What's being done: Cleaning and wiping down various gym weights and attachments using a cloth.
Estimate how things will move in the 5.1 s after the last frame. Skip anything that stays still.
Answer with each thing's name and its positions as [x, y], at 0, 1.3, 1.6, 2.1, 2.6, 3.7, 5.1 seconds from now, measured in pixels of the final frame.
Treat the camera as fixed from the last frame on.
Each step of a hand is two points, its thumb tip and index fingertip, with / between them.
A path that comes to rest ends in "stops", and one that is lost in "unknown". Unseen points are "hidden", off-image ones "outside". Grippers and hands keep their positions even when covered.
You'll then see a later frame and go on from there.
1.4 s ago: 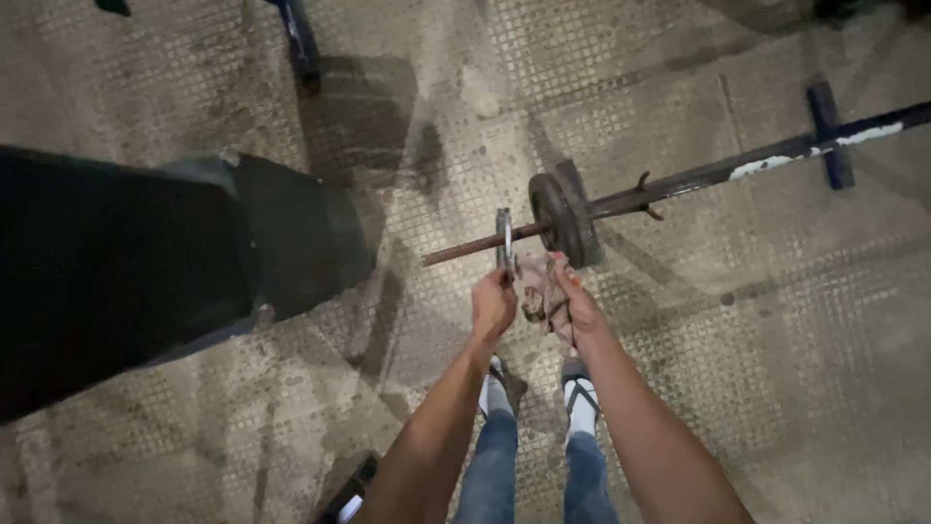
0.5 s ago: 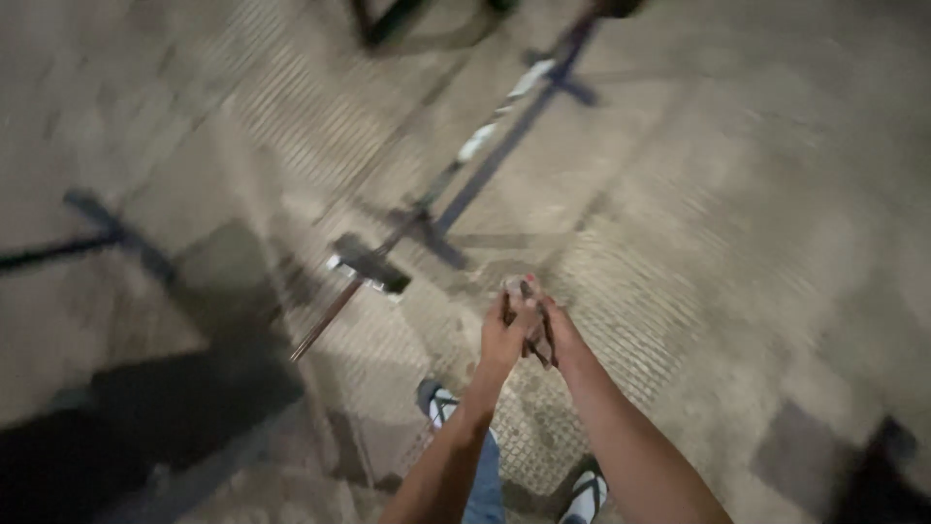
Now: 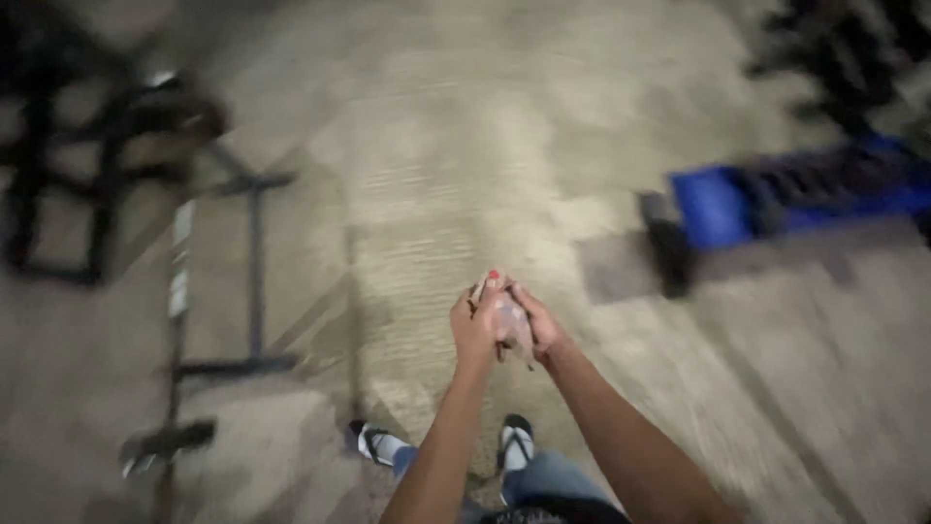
beige cloth with red dots: [506, 317] outside outside outside outside outside outside
left hand: [490, 283]/[495, 287] outside outside outside outside outside outside
right hand: [517, 285]/[491, 293] outside outside outside outside outside outside

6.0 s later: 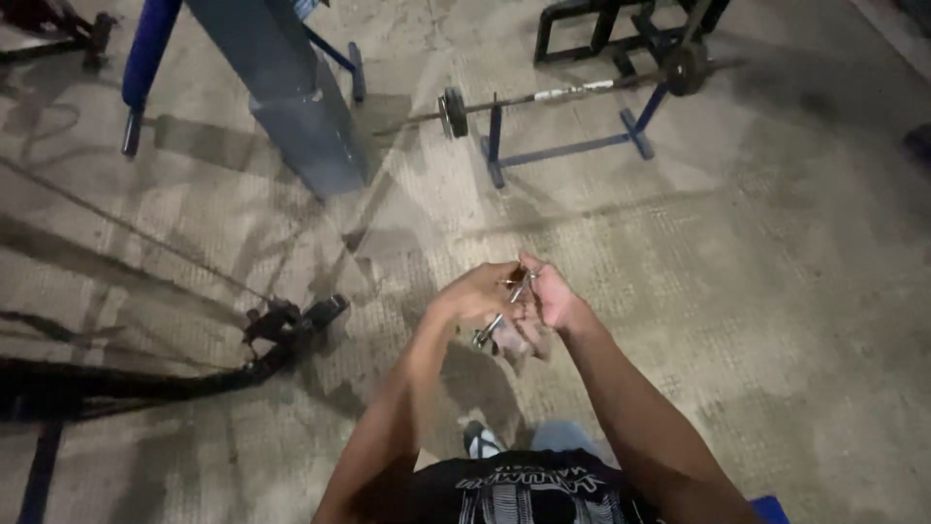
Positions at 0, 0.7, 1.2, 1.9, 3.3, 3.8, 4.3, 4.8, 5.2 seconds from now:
beige cloth with red dots: [521, 332] [521, 111] [491, 98] [513, 104] [413, 122] [398, 93] [458, 74] [459, 84] [496, 74]
chrome D-shaped cable handle: [505, 309] [527, 187] [524, 139] [526, 135] [438, 171] [419, 145] [474, 130] [473, 118] [469, 110]
left hand: [519, 312]/[527, 284] [508, 104]/[523, 107] [494, 92]/[485, 102] [521, 116]/[509, 94] [424, 115]/[427, 116] [409, 85]/[411, 87] [468, 67]/[470, 72] [471, 78]/[470, 80] [510, 81]/[510, 85]
right hand: [522, 252]/[503, 276] [524, 147]/[540, 157] [527, 117]/[538, 123] [534, 96]/[544, 105] [441, 155]/[437, 159] [431, 135]/[426, 137] [485, 131]/[478, 130] [496, 149]/[486, 154] [524, 163]/[510, 167]

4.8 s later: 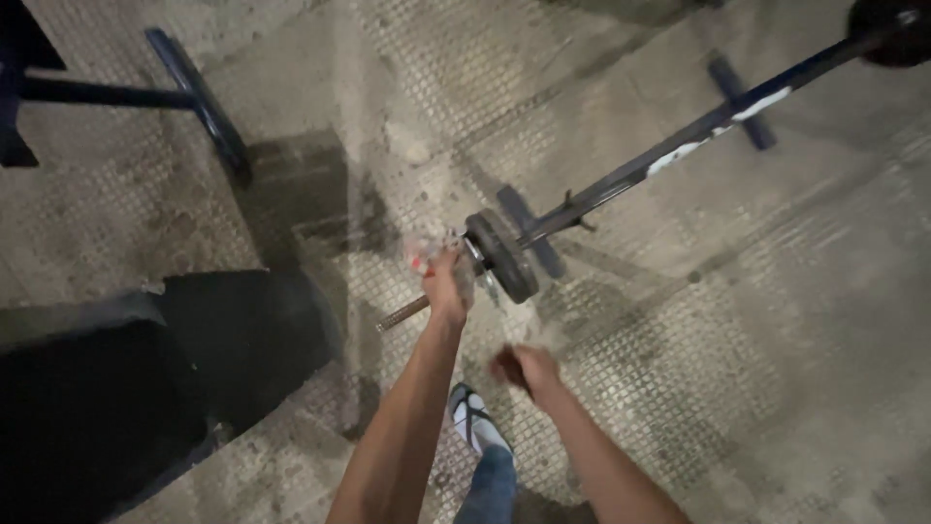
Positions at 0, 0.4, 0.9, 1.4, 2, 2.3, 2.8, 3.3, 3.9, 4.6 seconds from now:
beige cloth with red dots: [433, 259] [499, 266] [720, 452] outside outside outside outside outside outside outside
chrome D-shaped cable handle: [464, 271] [432, 261] stops
left hand: [453, 248]/[451, 239] [527, 285]/[526, 276] [727, 450]/[717, 431] outside outside outside outside outside outside outside
right hand: [512, 351]/[498, 364] [559, 370]/[538, 374] [736, 474]/[714, 439] outside outside outside outside outside outside outside

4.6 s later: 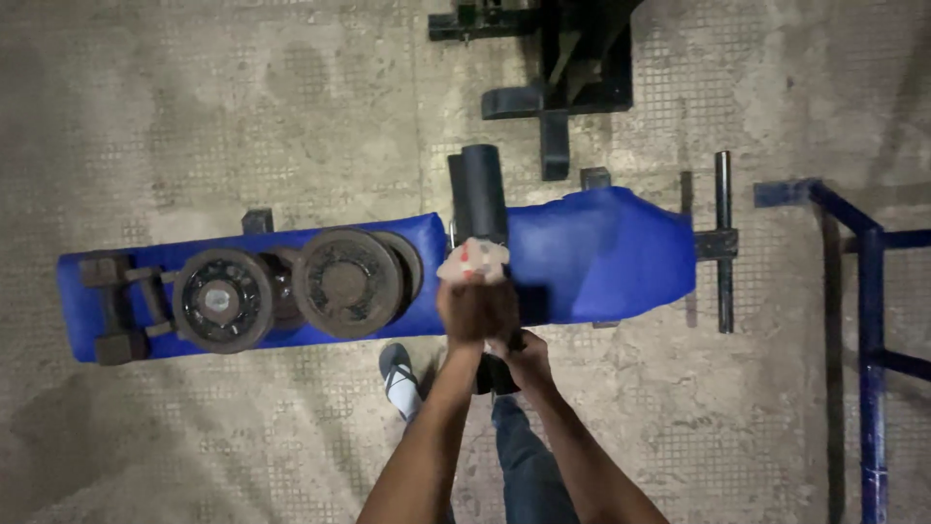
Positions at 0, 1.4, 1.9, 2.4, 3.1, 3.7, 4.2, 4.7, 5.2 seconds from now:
beige cloth with red dots: [476, 277] [489, 302] [493, 313] [402, 404] outside outside outside outside outside
chrome rectangular cable handle: hidden [445, 244] [445, 244] [357, 334] outside outside outside outside outside
black foam barbell pads: [484, 262] [539, 213] [544, 225] [504, 292] outside outside hidden hidden hidden
left hand: [478, 274]/[474, 262] [484, 287]/[476, 274] [490, 296]/[477, 293] [367, 376]/[371, 356] outside outside outside outside outside
right hand: [492, 340]/[500, 342] [564, 287]/[566, 288] [567, 305]/[581, 299] [498, 349]/[525, 325] outside outside outside outside outside

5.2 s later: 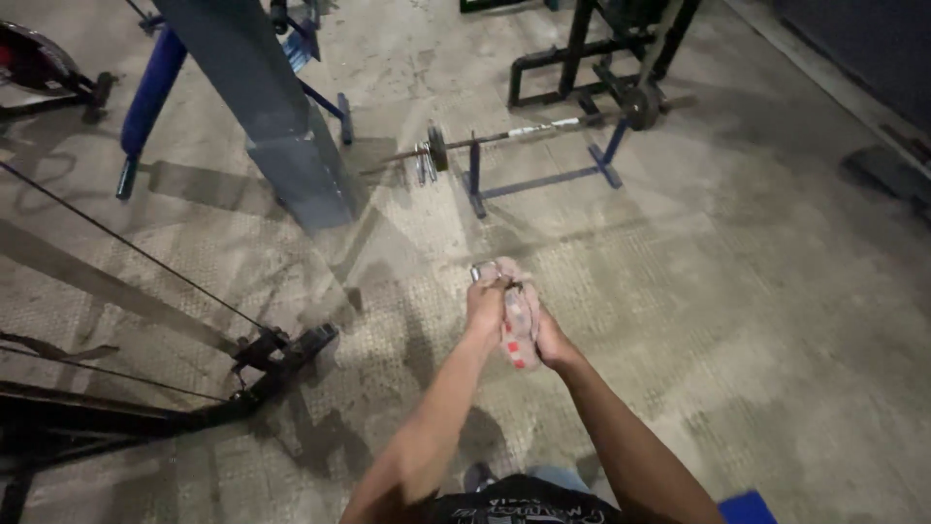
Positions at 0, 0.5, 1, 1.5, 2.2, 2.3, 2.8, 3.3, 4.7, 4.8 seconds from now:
beige cloth with red dots: [515, 313] [488, 237] [494, 209] [476, 193] [479, 211] [474, 226] [476, 209] [486, 202] [496, 192] [495, 196]
chrome rectangular cable handle: [495, 287] [495, 258] [495, 232] [495, 207] [509, 193] [509, 193] [513, 201] [517, 187] [528, 197] [522, 196]
left hand: [505, 272]/[512, 271] [461, 206]/[473, 206] [468, 178]/[476, 182] [482, 156]/[475, 154] [483, 197]/[472, 167] [481, 192]/[470, 177] [476, 161]/[488, 178] [496, 170]/[483, 146] [521, 161]/[517, 165] [511, 157]/[510, 160]
right hand: [528, 293]/[502, 294] [524, 220]/[496, 237] [515, 178]/[482, 191] [513, 162]/[523, 195] [535, 150]/[541, 182] [536, 152]/[541, 184] [539, 153]/[549, 185] [544, 143]/[549, 177] [545, 146]/[522, 177] [547, 146]/[523, 178]

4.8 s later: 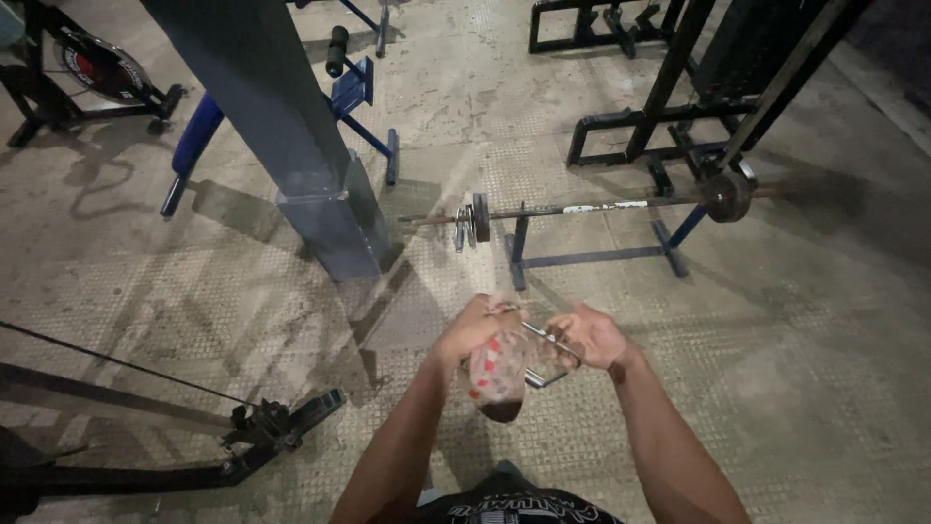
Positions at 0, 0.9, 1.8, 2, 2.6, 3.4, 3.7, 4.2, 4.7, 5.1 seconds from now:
beige cloth with red dots: [498, 367] [487, 352] [497, 362] [503, 365] [528, 374] [491, 384] [466, 334] [447, 291] [432, 274] [460, 243]
chrome rectangular cable handle: [538, 354] [533, 340] [525, 350] [537, 346] [521, 301] [512, 302] [476, 288] [423, 245] [416, 239] [457, 216]
left hand: [523, 320]/[524, 317] [527, 317]/[516, 313] [519, 305]/[506, 311] [513, 301]/[507, 303] [499, 290]/[483, 257] [479, 319]/[487, 329] [464, 278]/[469, 287] [435, 255]/[439, 266] [428, 247]/[430, 259] [465, 225]/[466, 230]
right hand: [576, 297]/[540, 332] [545, 313]/[533, 321] [525, 322]/[520, 328] [546, 307]/[524, 314] [531, 298]/[532, 325] [548, 270]/[542, 304] [499, 281]/[490, 302] [475, 295]/[467, 307] [480, 280]/[476, 289] [473, 255]/[466, 262]

